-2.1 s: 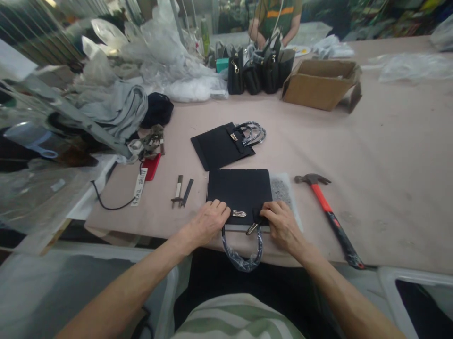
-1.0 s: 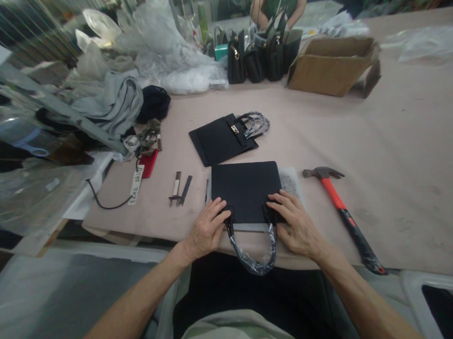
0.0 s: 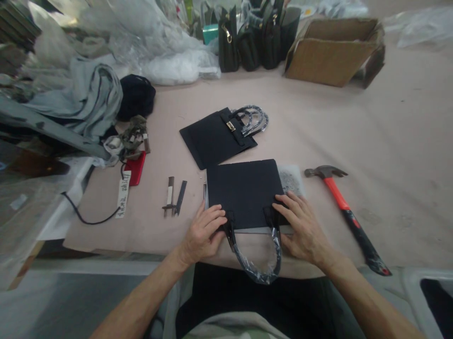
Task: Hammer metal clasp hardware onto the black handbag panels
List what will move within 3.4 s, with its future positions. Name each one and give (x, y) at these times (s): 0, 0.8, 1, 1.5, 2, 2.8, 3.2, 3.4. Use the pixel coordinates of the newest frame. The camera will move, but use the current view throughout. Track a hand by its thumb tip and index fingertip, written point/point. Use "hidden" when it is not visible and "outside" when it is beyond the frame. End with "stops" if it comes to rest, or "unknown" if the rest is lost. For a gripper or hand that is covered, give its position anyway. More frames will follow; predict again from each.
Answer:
flat dark metal punch: (180, 197) (180, 197) (180, 197) (180, 197) (180, 197) (185, 189) (223, 197) (231, 202)
left hand: (220, 230)/(228, 223) (223, 232)/(232, 223) (224, 231)/(233, 222) (225, 232)/(232, 221) (181, 199)/(178, 198) (195, 195)/(186, 197) (235, 203)/(226, 196) (242, 208)/(239, 203)
right hand: (281, 229)/(273, 207) (285, 225)/(281, 213) (288, 223)/(283, 212) (283, 220)/(281, 211) (281, 221)/(281, 209) (282, 224)/(282, 211) stops

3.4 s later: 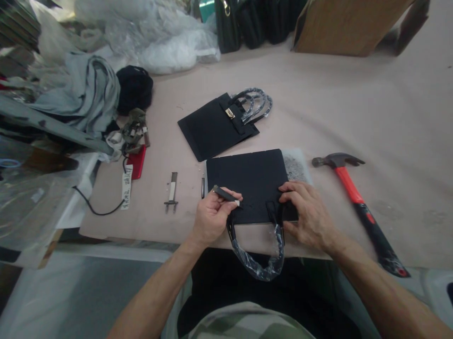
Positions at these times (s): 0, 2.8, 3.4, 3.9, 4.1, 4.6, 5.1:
claw hammer with red and black handle: (357, 202) (327, 230) (292, 188) (292, 191) stops
flat dark metal punch: (226, 195) (246, 204) (245, 206) (241, 216) (223, 195) (228, 193) (223, 192)
left hand: (237, 201)/(234, 196) (246, 210)/(250, 209) (249, 212)/(252, 208) (246, 213)/(248, 210) (234, 198)/(230, 195) (240, 198)/(234, 193) (236, 197)/(230, 192)
right hand: (285, 218)/(282, 204) (346, 261)/(365, 269) (275, 192)/(284, 191) stops

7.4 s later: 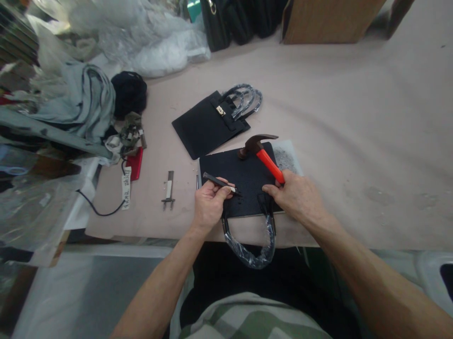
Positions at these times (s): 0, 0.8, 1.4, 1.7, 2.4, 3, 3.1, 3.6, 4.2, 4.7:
claw hammer with red and black handle: (286, 184) (286, 184) (286, 184) (286, 185) (286, 185) (286, 185) (286, 184) (286, 184) (294, 175) (413, 193)
flat dark metal punch: (219, 183) (230, 191) (230, 191) (229, 191) (230, 187) (234, 186) (233, 182) (235, 189) (240, 191) (243, 192)
left hand: (231, 185)/(228, 183) (239, 196)/(240, 194) (239, 197)/(241, 195) (238, 197)/(240, 194) (239, 194)/(240, 192) (241, 194)/(242, 190) (241, 191)/(241, 188) (241, 197)/(244, 195) (243, 199)/(247, 197) (245, 199)/(247, 199)
right hand: (266, 185)/(276, 184) (266, 185)/(276, 184) (266, 185)/(277, 183) (266, 184)/(277, 182) (266, 184)/(277, 183) (266, 185)/(277, 183) (265, 185)/(277, 183) (266, 184)/(276, 183) (282, 163)/(290, 183) (371, 218)/(386, 238)

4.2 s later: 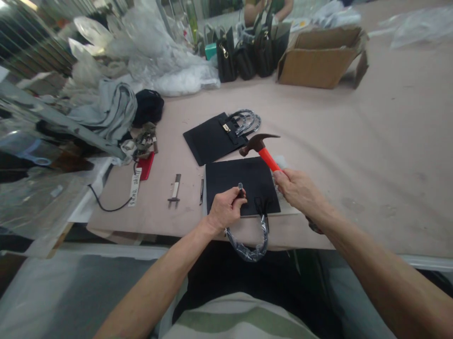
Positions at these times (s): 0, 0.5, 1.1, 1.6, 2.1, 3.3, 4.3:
claw hammer with red and black handle: (285, 180) (349, 181) (311, 206) (332, 193) (331, 197) stops
flat dark metal punch: (241, 190) (245, 191) (245, 194) (245, 191) (242, 196) (187, 175) (188, 184)
thin round metal punch: (202, 191) (202, 191) (202, 191) (202, 191) (202, 191) (202, 191) (232, 188)
left hand: (243, 198)/(246, 197) (244, 199)/(246, 199) (244, 200)/(247, 200) (245, 200)/(247, 198) (246, 201)/(248, 200) (200, 187)/(201, 186) (238, 190)/(235, 191)
right hand: (275, 170)/(281, 186) (321, 189)/(336, 210) (304, 213)/(325, 228) (325, 189)/(326, 195) (255, 201)/(253, 187) stops

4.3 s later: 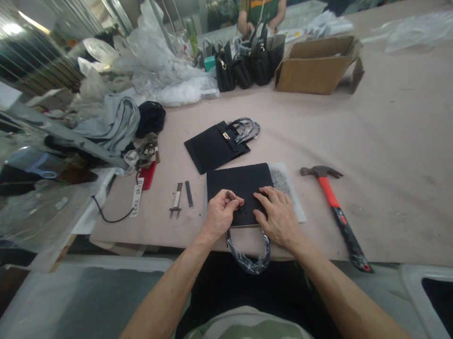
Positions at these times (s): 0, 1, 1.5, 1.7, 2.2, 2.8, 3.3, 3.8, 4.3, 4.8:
black handbag panel with wrapped handle: (241, 191) (241, 191) (241, 191) (241, 191) (241, 191) (241, 191) (241, 191) (242, 195) (234, 209) hidden
claw hammer with red and black handle: (334, 205) (334, 207) (337, 212) (306, 233) (378, 226) (337, 204) (305, 196) stops
thin round metal punch: (233, 197) (241, 205) (243, 202) (243, 206) (243, 203) (244, 206) (216, 189) (197, 195) stops
left hand: (238, 199)/(236, 200) (243, 207)/(247, 209) (243, 208)/(248, 210) (244, 209)/(248, 210) (243, 208)/(248, 211) (247, 210)/(249, 212) (212, 185)/(220, 189) (219, 202)/(211, 193) (212, 227)/(202, 213) unknown
right hand: (256, 208)/(253, 195) (328, 210)/(337, 211) (310, 212)/(320, 226) (307, 229)/(325, 243) (322, 223)/(327, 234) (332, 200)/(335, 212) (258, 215)/(257, 197) (263, 227)/(257, 205) (259, 244)/(249, 228) (229, 232)/(218, 218)

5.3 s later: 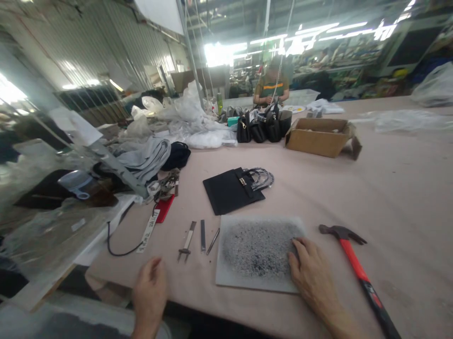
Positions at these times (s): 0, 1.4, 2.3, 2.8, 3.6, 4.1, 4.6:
two-pronged metal punch: (188, 241) (188, 241) (188, 241) (188, 235) (217, 243) (221, 248) (222, 247)
black handbag panel with metal clasp: (231, 190) (259, 242) stops
left hand: (171, 251)/(171, 247) (244, 302)/(256, 303) (221, 277)/(230, 268) (188, 247)/(183, 249) (227, 249)/(226, 246) (230, 254)/(232, 251) (231, 254)/(232, 251)
right hand: (292, 250)/(291, 241) (299, 253)/(301, 238) (256, 275)/(252, 252) stops

